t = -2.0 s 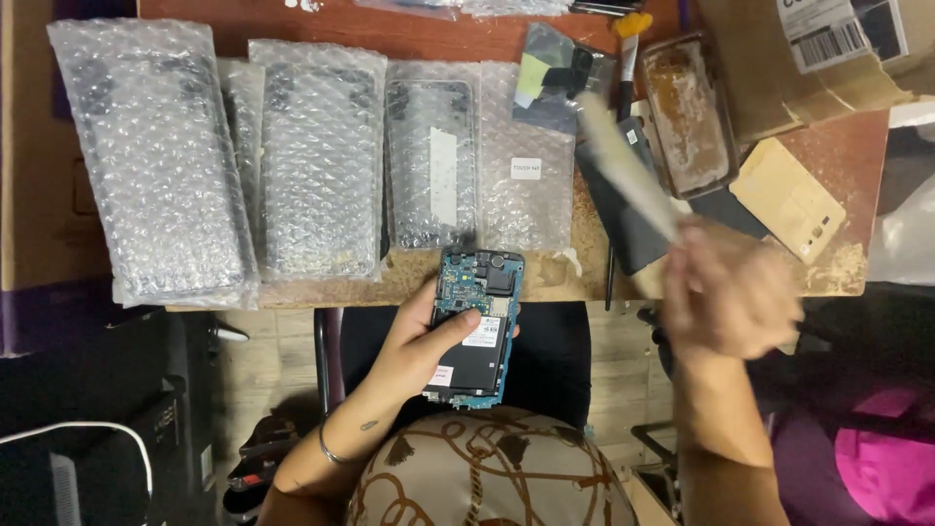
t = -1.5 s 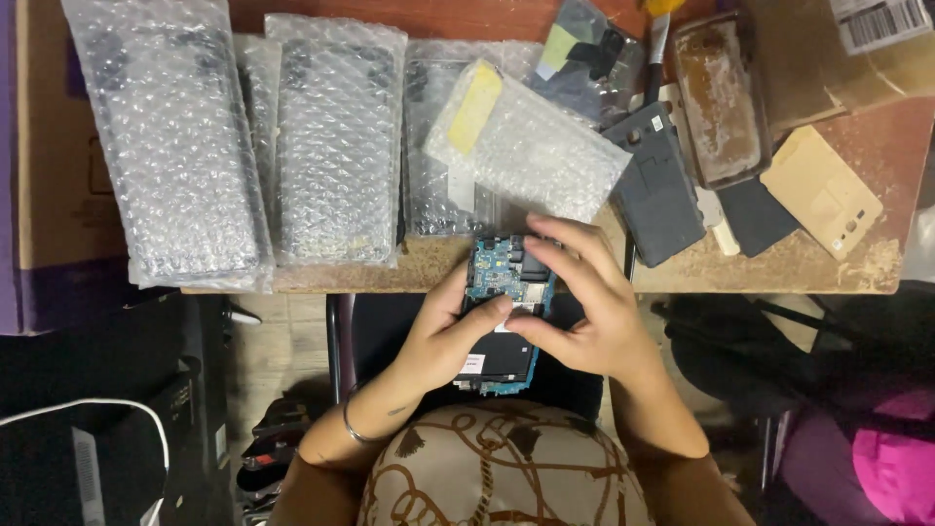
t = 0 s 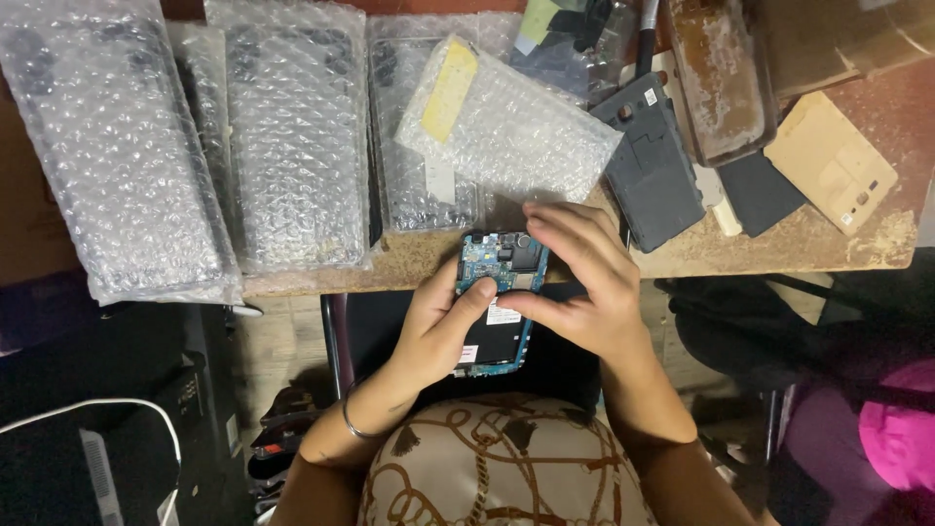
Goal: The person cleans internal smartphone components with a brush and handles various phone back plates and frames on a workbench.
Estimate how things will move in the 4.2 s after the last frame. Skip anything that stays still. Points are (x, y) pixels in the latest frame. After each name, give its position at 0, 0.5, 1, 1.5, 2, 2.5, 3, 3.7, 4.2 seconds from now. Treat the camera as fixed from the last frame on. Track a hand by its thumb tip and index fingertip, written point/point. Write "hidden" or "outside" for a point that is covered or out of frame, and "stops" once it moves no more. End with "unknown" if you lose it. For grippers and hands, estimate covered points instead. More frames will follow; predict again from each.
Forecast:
opened smartphone body with blue circuit board: (495, 302) (497, 314) (503, 312) (471, 294) (498, 285) (548, 275) (530, 234) (532, 206) (519, 189)
left hand: (485, 279)/(502, 240) (465, 274)/(490, 296) (479, 280)/(499, 298) (432, 254)/(471, 273) (451, 237)/(479, 260) (512, 237)/(528, 265) (473, 187)/(487, 231) (507, 181)/(515, 173) (487, 163)/(490, 157)
right hand: (492, 293)/(529, 222) (499, 307)/(517, 235) (543, 267)/(534, 261) (507, 254)/(504, 253) (539, 257)/(532, 231) (575, 248)/(581, 233) (567, 320)/(561, 277) (564, 296)/(565, 271) (557, 290)/(563, 246)

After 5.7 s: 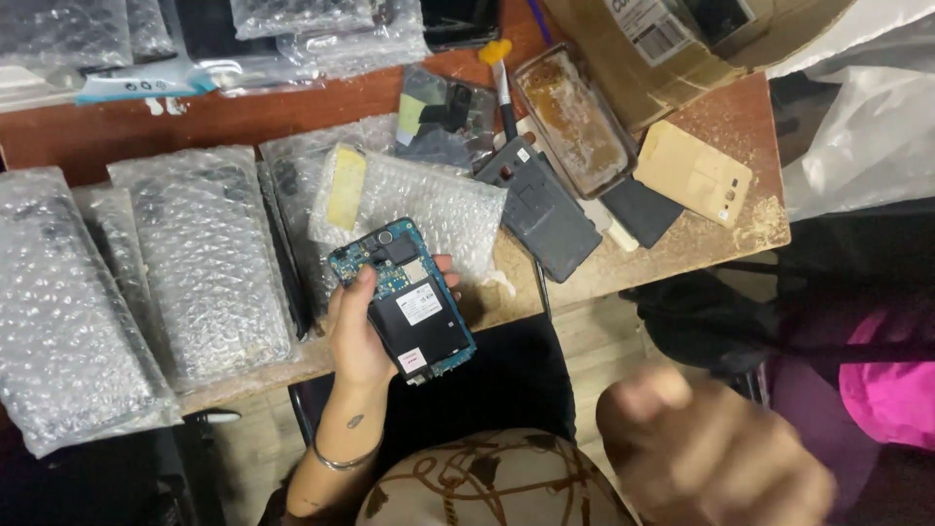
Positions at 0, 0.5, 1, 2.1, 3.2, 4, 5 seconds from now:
opened smartphone body with blue circuit board: (403, 300) (408, 294) (405, 304) (421, 312) (427, 311) (421, 291) (444, 308)
gold Samsung back cover: (692, 174) (692, 174) (692, 174) (771, 244) (562, 288) (456, 291) (515, 296)
left hand: (369, 272)/(422, 254) (366, 267)/(424, 252) (368, 283)/(420, 261) (399, 282)/(433, 261) (404, 285)/(452, 269) (393, 285)/(446, 252) (367, 286)/(451, 255)

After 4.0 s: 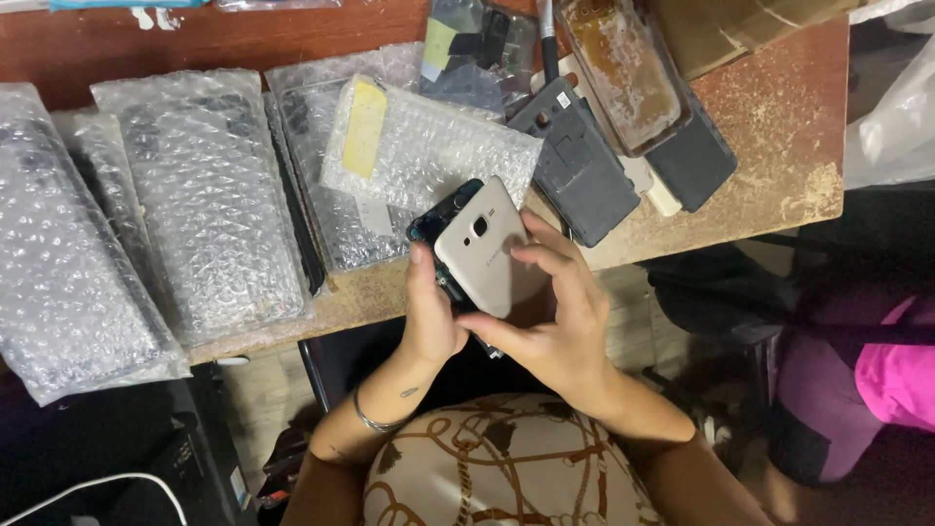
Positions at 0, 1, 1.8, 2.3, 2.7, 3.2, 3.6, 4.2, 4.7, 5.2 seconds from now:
opened smartphone body with blue circuit board: (446, 248) (471, 269) (466, 269) (458, 262) (470, 266) (455, 266) (469, 272) (458, 278) (446, 281) (441, 276)
gold Samsung back cover: (489, 251) (554, 260) (765, 163) stops
black Samsung back cover: (690, 161) (690, 161) (693, 157) (792, 155) (630, 185) (501, 232) (473, 256) (470, 265) (458, 270) (451, 279)
left hand: (418, 240)/(474, 207) (389, 239)/(480, 211) (356, 236)/(474, 206) (351, 236)/(478, 207) (383, 246)/(463, 185) (379, 262)/(460, 203) (410, 267)/(453, 204) (415, 296)/(442, 201) (411, 311)/(434, 203) (413, 276)/(442, 263)
right hand: (459, 317)/(522, 250) (531, 299)/(561, 228) (668, 191)/(724, 130) (808, 197)/(815, 201) (650, 245)/(657, 219) (532, 287)/(548, 287) (472, 346)/(507, 267) (469, 352)/(491, 280) (456, 347)/(479, 284) (450, 321)/(466, 288)

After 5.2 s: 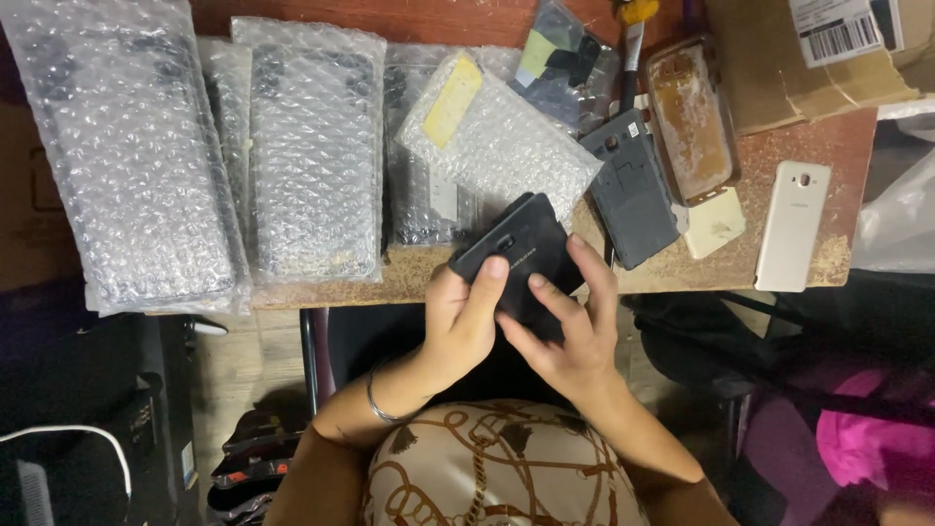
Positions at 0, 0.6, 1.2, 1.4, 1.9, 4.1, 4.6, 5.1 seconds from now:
opened smartphone body with blue circuit board: (511, 263) (554, 330) (562, 305) (532, 289) (491, 269) hidden (450, 266) (483, 247)
black Samsung back cover: (519, 267) (555, 337) (565, 318) (534, 297) (491, 269) hidden (450, 266) (483, 247)
left hand: (489, 257)/(516, 251) (545, 339)/(569, 295) (543, 317)/(564, 284) (501, 292)/(518, 279) (458, 270)/(463, 241) unknown
right hand: (504, 309)/(535, 278) (618, 324)/(597, 292) (613, 293)/(610, 271) (575, 279)/(579, 238) (548, 294)/(551, 284) (714, 183)/(711, 187) (694, 201)/(692, 206) (545, 304)/(550, 251)

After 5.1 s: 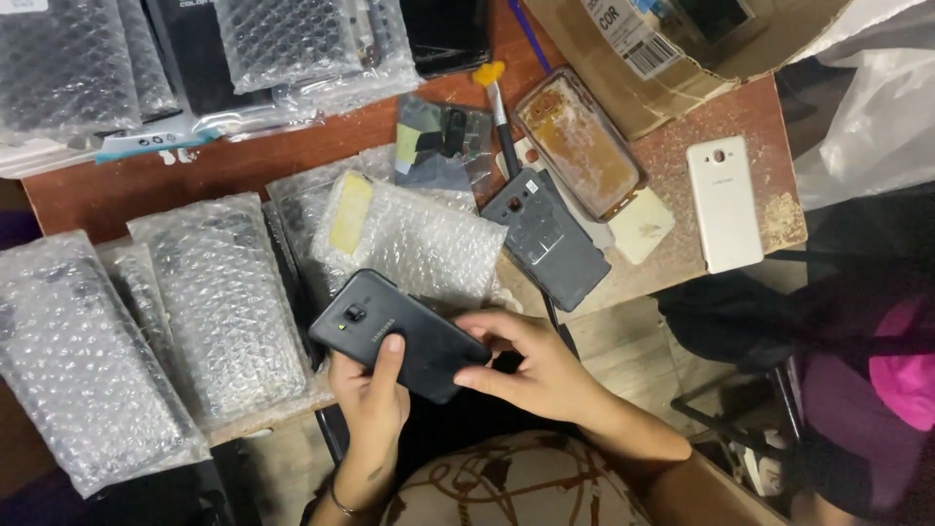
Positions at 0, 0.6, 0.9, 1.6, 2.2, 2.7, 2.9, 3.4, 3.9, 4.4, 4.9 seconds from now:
opened smartphone body with blue circuit board: (400, 336) (440, 321) (443, 317) (446, 334) (447, 344) (513, 273) (499, 250) (465, 247) (468, 249) (457, 244) (457, 239)
brown-stained clear phone case: (579, 143) (579, 143) (579, 143) (577, 162) (435, 244) (404, 233) (404, 233) (439, 254) (450, 248) stops
left hand: (391, 337)/(378, 318) (413, 379)/(409, 326) (433, 337)/(402, 292) (425, 350)/(406, 307) (430, 364)/(412, 315) (420, 304)/(391, 261) (406, 266)/(328, 215) (449, 290)/(396, 205) (458, 294)/(413, 214) (458, 303)/(436, 230) (475, 303)/(436, 236)
right hand: (461, 379)/(455, 326) (481, 384)/(485, 363) (479, 369)/(474, 363) (579, 231)/(656, 166) (513, 321)/(513, 285) (565, 312)/(568, 287) (546, 278)/(554, 246) (525, 274)/(521, 236) (526, 276)/(526, 238) (511, 275)/(506, 236) (511, 276)/(523, 246)

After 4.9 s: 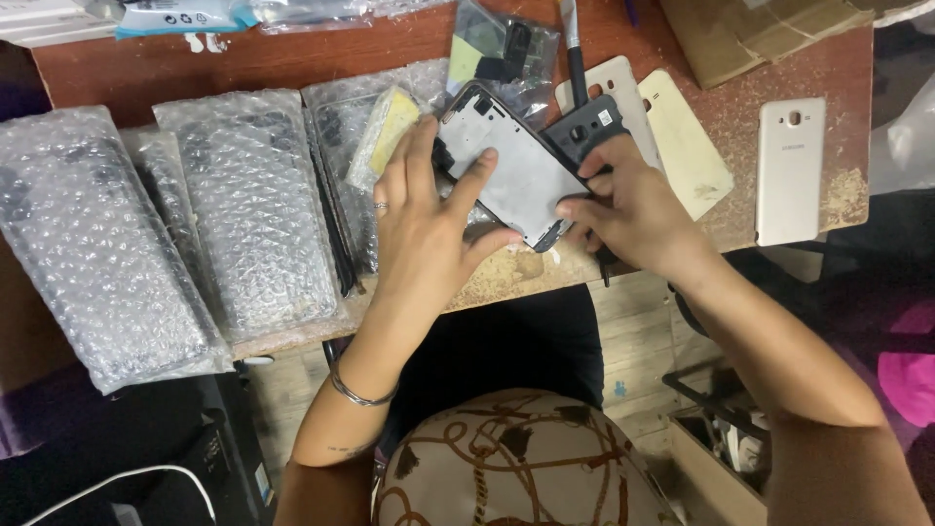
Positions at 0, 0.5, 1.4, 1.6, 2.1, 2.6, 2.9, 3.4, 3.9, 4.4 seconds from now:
opened smartphone body with blue circuit board: (510, 167) (515, 164) (527, 165) (485, 185) (476, 201) (488, 220) (520, 240) (631, 235) (703, 215) (736, 217)
bubble wrap pouch with yellow tape: (392, 146) (392, 146) (392, 146) (392, 146) (392, 146) (392, 146) (392, 146) (392, 146) (450, 163) (424, 165)
brown-stained clear phone case: (507, 169) (514, 166) (530, 165) (489, 185) (479, 201) (490, 220) (521, 241) (631, 235) (704, 215) (737, 217)
left hand: (523, 237)/(492, 158) (527, 228)/(499, 152) (506, 208)/(426, 133) (463, 226)/(436, 180) (463, 246)/(445, 226) (472, 255)/(461, 235) (509, 265)/(495, 268) (521, 269)/(500, 214) (497, 244)/(527, 132) (449, 286)/(502, 265)
right hand: (561, 214)/(576, 185) (579, 257)/(612, 238) (574, 235)/(590, 240) (558, 258)/(572, 231) (581, 241)/(593, 220) (561, 271)/(576, 232) (565, 245)/(578, 232) (653, 232)/(684, 203) (728, 228)/(768, 190) (766, 232)/(806, 188)

